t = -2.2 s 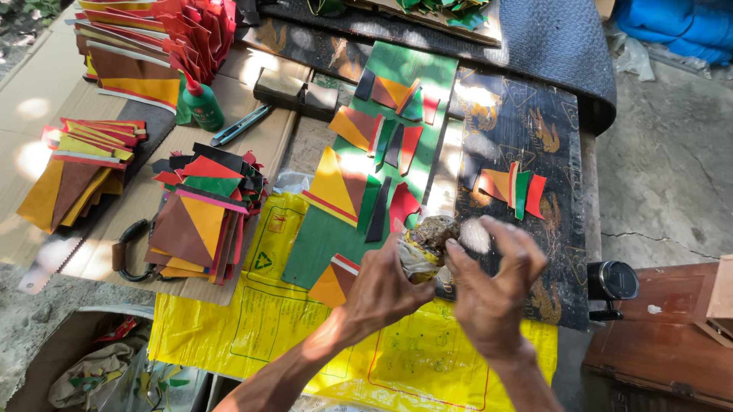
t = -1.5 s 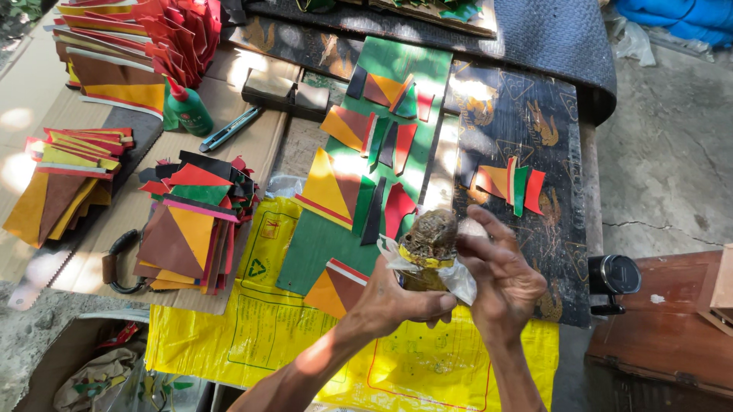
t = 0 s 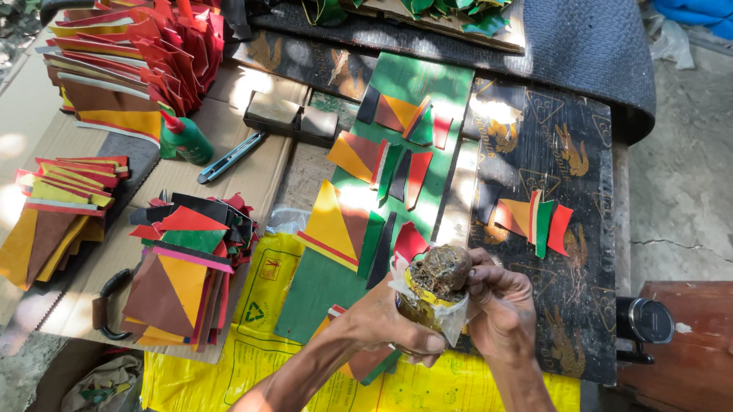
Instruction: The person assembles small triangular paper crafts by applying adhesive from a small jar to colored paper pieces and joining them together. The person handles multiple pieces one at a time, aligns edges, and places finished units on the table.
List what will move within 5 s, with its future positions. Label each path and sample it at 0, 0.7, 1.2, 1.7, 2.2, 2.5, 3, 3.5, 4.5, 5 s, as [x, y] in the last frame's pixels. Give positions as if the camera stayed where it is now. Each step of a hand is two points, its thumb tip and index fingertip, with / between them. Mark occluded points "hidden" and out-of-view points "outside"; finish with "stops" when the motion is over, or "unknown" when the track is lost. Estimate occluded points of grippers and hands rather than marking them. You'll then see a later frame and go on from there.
small glue jar with crusted top and plastic wrap: [433, 291] [330, 170] [356, 49] [356, 70] [356, 70] [356, 70] hidden hidden hidden hidden
yellow and brown panel with green edge and red stripe: [341, 230] [341, 230] [341, 230] [341, 230] [341, 230] [341, 230] [324, 222] [316, 225] [354, 260] [412, 273]
long tapered black strip: [383, 251] [383, 251] [383, 251] [383, 251] [383, 251] [383, 251] [383, 251] [383, 251] [437, 278] [471, 293]
left hand: [436, 347]/[467, 283] [361, 216]/[365, 215] [368, 60]/[345, 44] [358, 76]/[323, 36] [335, 245]/[305, 202] [331, 256]/[307, 215] [321, 248]/[309, 227] [319, 255]/[307, 235] [353, 295]/[345, 259] [428, 312]/[411, 270]
right hand: [475, 288]/[475, 278] [558, 255]/[578, 258] [485, 253]/[477, 286] [477, 260]/[465, 272] [446, 303]/[455, 293] [410, 313]/[421, 285] [395, 294]/[397, 255] [404, 282]/[399, 249] [447, 302]/[439, 295] [478, 318]/[470, 306]

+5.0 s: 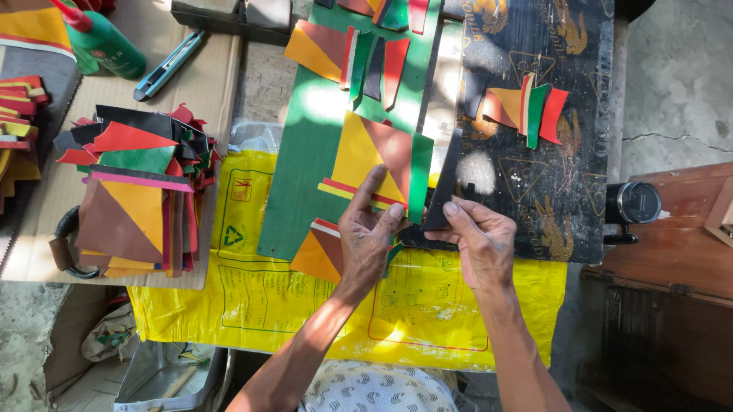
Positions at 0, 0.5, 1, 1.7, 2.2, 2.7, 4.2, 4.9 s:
yellow and brown panel with green edge and red stripe: [379, 167] [375, 163] [377, 163] [379, 163] [379, 165] [380, 165] [376, 159] [396, 201]
left hand: [400, 205]/[380, 168] [404, 212]/[376, 167] [405, 215]/[377, 169] [403, 214]/[383, 170] [412, 220]/[382, 169] [412, 220]/[385, 172] [413, 206]/[382, 166] [418, 201]/[424, 93]
right hand: [452, 207]/[444, 198] [448, 208]/[439, 199] [446, 208]/[437, 200] [449, 211]/[439, 198] [427, 235]/[434, 203] [428, 233]/[436, 201] [427, 220]/[436, 194] [438, 228]/[448, 205]

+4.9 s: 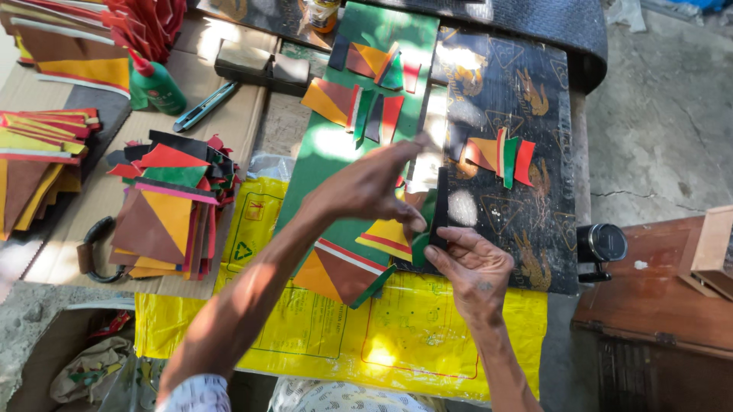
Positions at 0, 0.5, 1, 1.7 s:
yellow and brown panel with green edge and red stripe: [395, 227] [384, 222] [375, 233] [375, 236]
long tapered black strip: [440, 211] [436, 227] [427, 244] [427, 242]
left hand: [415, 225]/[421, 139] [406, 241]/[420, 217] [402, 247]/[419, 232] [404, 251]/[413, 234]

